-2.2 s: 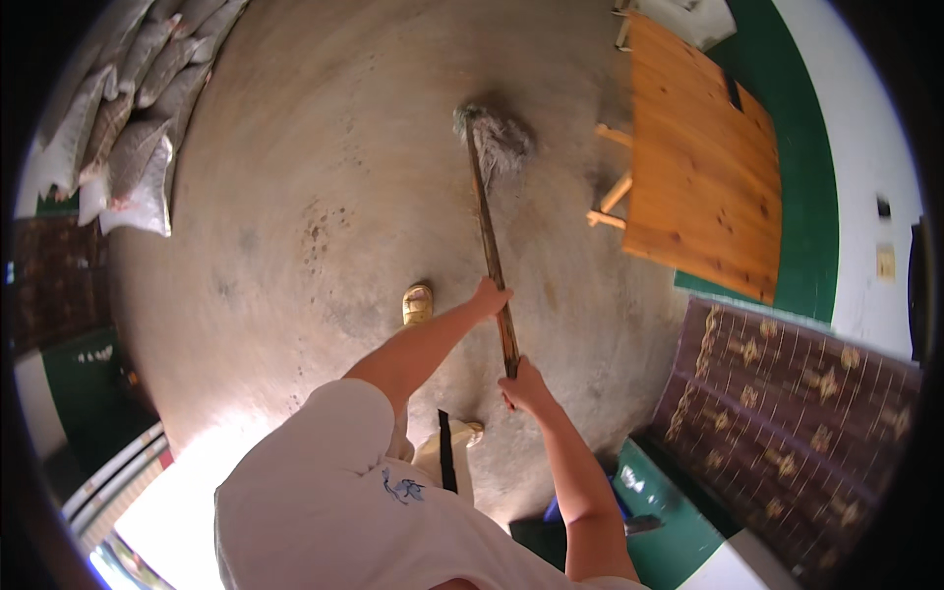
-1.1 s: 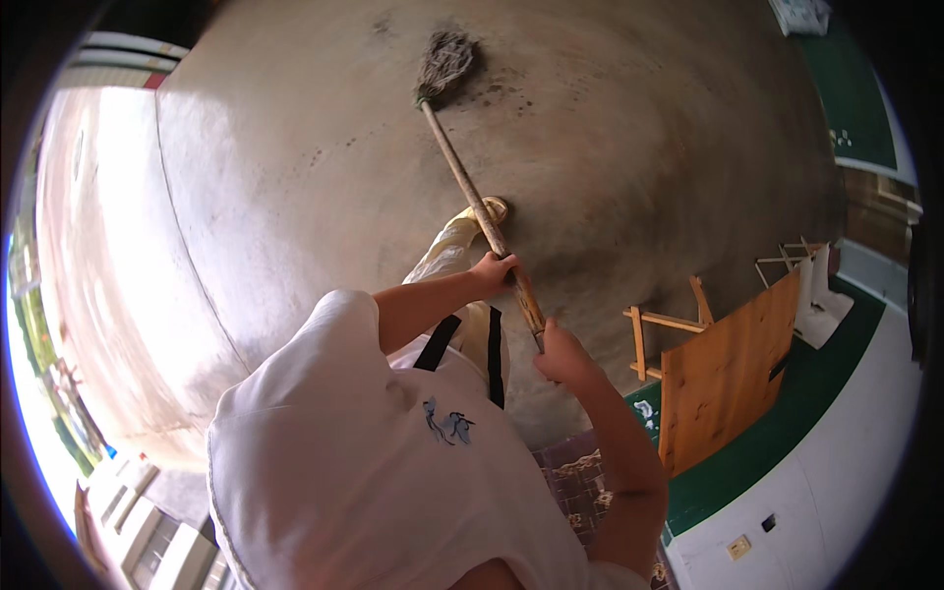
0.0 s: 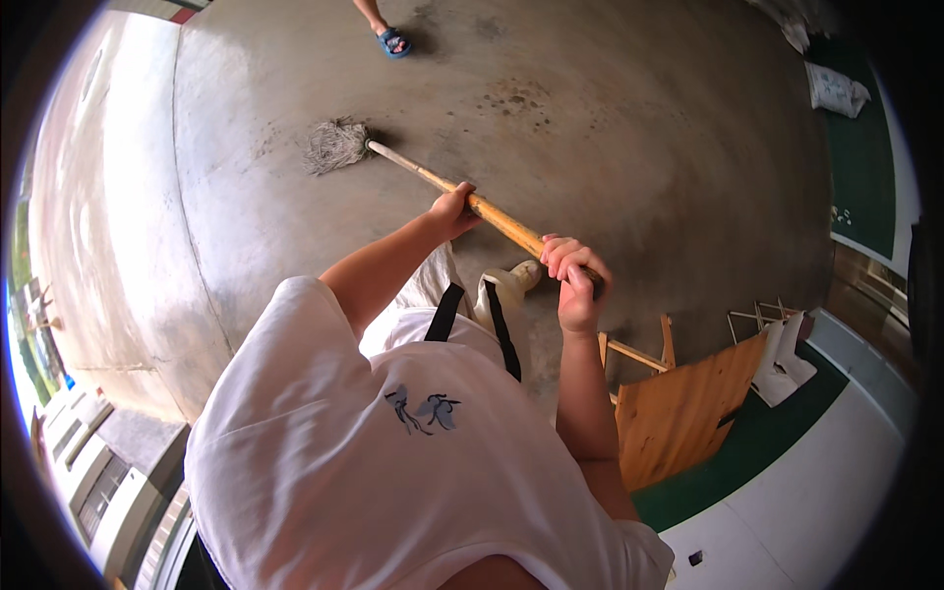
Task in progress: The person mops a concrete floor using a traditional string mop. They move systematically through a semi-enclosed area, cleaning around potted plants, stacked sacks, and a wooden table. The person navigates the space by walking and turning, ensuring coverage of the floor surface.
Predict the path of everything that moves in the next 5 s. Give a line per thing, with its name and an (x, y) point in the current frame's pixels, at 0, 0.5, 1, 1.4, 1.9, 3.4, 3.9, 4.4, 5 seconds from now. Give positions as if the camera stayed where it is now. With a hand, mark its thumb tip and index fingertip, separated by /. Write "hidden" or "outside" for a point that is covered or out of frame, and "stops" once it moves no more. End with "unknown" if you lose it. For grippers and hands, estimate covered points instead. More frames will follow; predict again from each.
string mop with wooden handle: (434, 178) (652, 255) (634, 299) (399, 302) (258, 340) (332, 42) outside outside outside
left hand: (471, 186)/(477, 195) (648, 279)/(643, 284) (619, 301)/(612, 302) (445, 293)/(436, 300) (295, 313)/(296, 318) (385, 59)/(392, 64) outside outside outside
right hand: (572, 267)/(569, 276) (689, 402)/(686, 404) (560, 374)/(568, 383) (335, 428)/(342, 435) (292, 432)/(291, 433) outside outside outside outside

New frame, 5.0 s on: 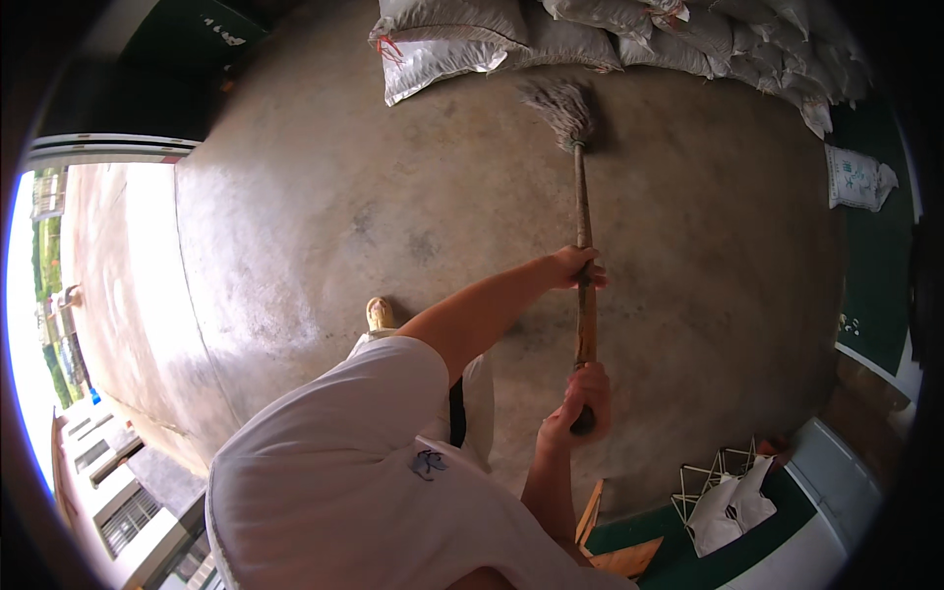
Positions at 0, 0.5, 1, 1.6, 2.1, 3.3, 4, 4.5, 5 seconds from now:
string mop with wooden handle: (583, 218) (434, 274) (192, 289) (185, 303) (189, 259) (161, 97) (207, 8) outside outside
left hand: (597, 248)/(594, 260) (500, 293)/(492, 297) (262, 264)/(259, 271) (228, 276)/(228, 278) (233, 233)/(234, 231) (197, 95)/(198, 97) (248, 13)/(252, 12) outside outside/(275, 2)
right hand: (580, 388)/(574, 395) (318, 372)/(323, 383) (138, 349)/(139, 352) (153, 277)/(156, 274) (143, 193)/(146, 190) (142, 93)/(142, 91) outside outside outside

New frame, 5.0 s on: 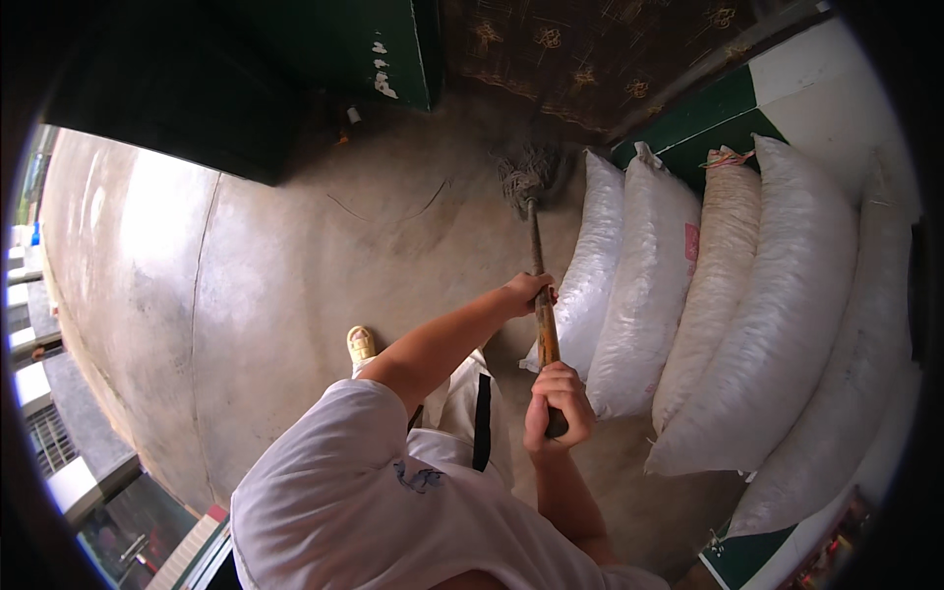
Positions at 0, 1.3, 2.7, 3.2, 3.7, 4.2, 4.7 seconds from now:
string mop with wooden handle: (537, 254) (244, 395) (263, 446) (182, 403) (244, 487) (290, 561) (215, 487)
left hand: (552, 277)/(549, 283) (282, 370)/(284, 374) (319, 454)/(324, 462) (214, 376)/(220, 382) (275, 463)/(281, 466) (313, 561)/(312, 561) (247, 520)/(251, 524)
right hand: (539, 390)/(543, 399) (302, 443)/(301, 444) (271, 572)/(270, 569) (196, 451)/(197, 451) (264, 566)/(260, 566) outside outside

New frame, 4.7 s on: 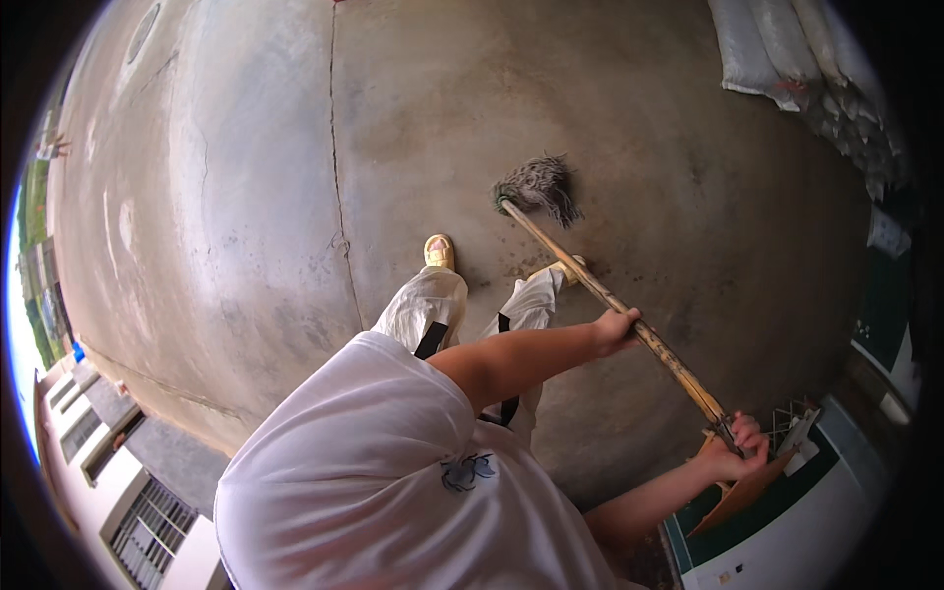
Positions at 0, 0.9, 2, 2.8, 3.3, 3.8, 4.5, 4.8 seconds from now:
string mop with wooden handle: (575, 268) (287, 175) outside (224, 59) (187, 158) (244, 214) (148, 214) (126, 163)
left hand: (640, 311)/(643, 318) (351, 166)/(356, 168) outside (298, 43)/(299, 42) (243, 141)/(244, 140) (295, 192)/(296, 190) (194, 195)/(195, 189) (169, 151)/(171, 147)
right hand: (764, 443)/(747, 449) (402, 126)/(401, 136) outside outside (203, 22)/(205, 21) (164, 150)/(168, 143) (95, 174)/(95, 166) (93, 116)/(93, 109)

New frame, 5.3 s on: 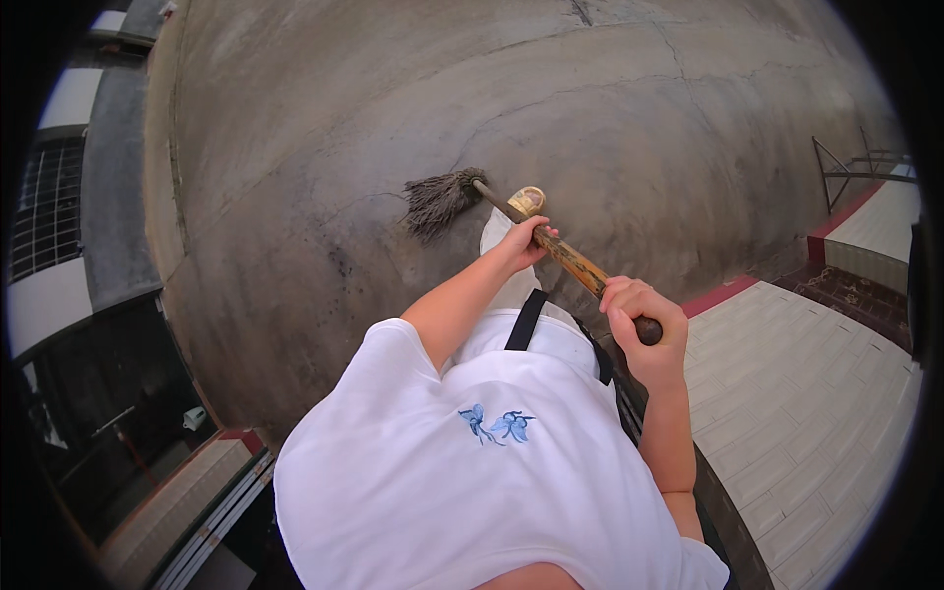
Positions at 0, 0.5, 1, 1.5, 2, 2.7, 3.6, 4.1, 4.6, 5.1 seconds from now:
string mop with wooden handle: (510, 211) (554, 55) (636, 110) (733, 201) (817, 229) (835, 280) (822, 213) (802, 119) (802, 210) (762, 287)
left hand: (542, 218)/(542, 223) (551, 98)/(548, 100) (625, 152)/(622, 156) (688, 211)/(688, 216) (774, 236)/(771, 241) (801, 284)/(796, 285) (788, 235)/(786, 235) (763, 119)/(763, 120) (756, 207)/(755, 204) (696, 278)/(693, 273)
right hand: (610, 310)/(621, 324) (584, 133)/(598, 139) (760, 208)/(756, 220) (817, 263)/(817, 274) (859, 293)/(859, 303) (852, 296)/(852, 297) (851, 306)/(848, 301) (837, 199)/(835, 198) (814, 261)/(812, 250) (824, 256)/(825, 240)

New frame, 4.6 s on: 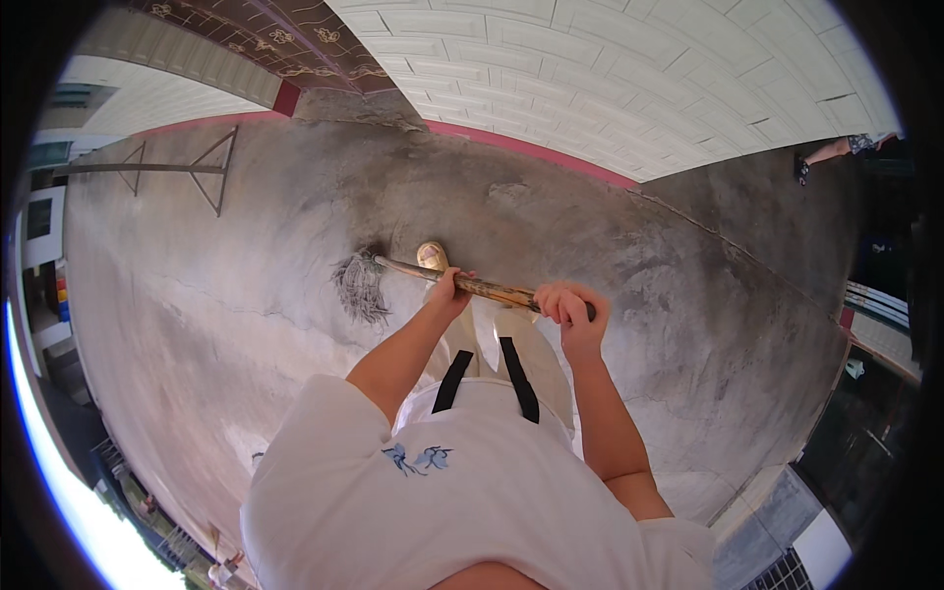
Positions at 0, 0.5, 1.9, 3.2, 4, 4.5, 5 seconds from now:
string mop with wooden handle: (425, 273) (644, 306) (200, 258) (145, 288) (119, 241) (109, 222) (106, 214)
left hand: (455, 268)/(458, 274) (654, 318)/(652, 323) (250, 237)/(249, 243) (165, 289)/(167, 291) (134, 238)/(134, 239) (121, 211)/(121, 212) (116, 200)/(116, 200)
right hand: (562, 298)/(561, 319) (707, 463)/(696, 477) (191, 326)/(188, 324) (147, 314)/(148, 316) (115, 262)/(115, 258) (104, 230)/(103, 226) (100, 211)/(99, 210)

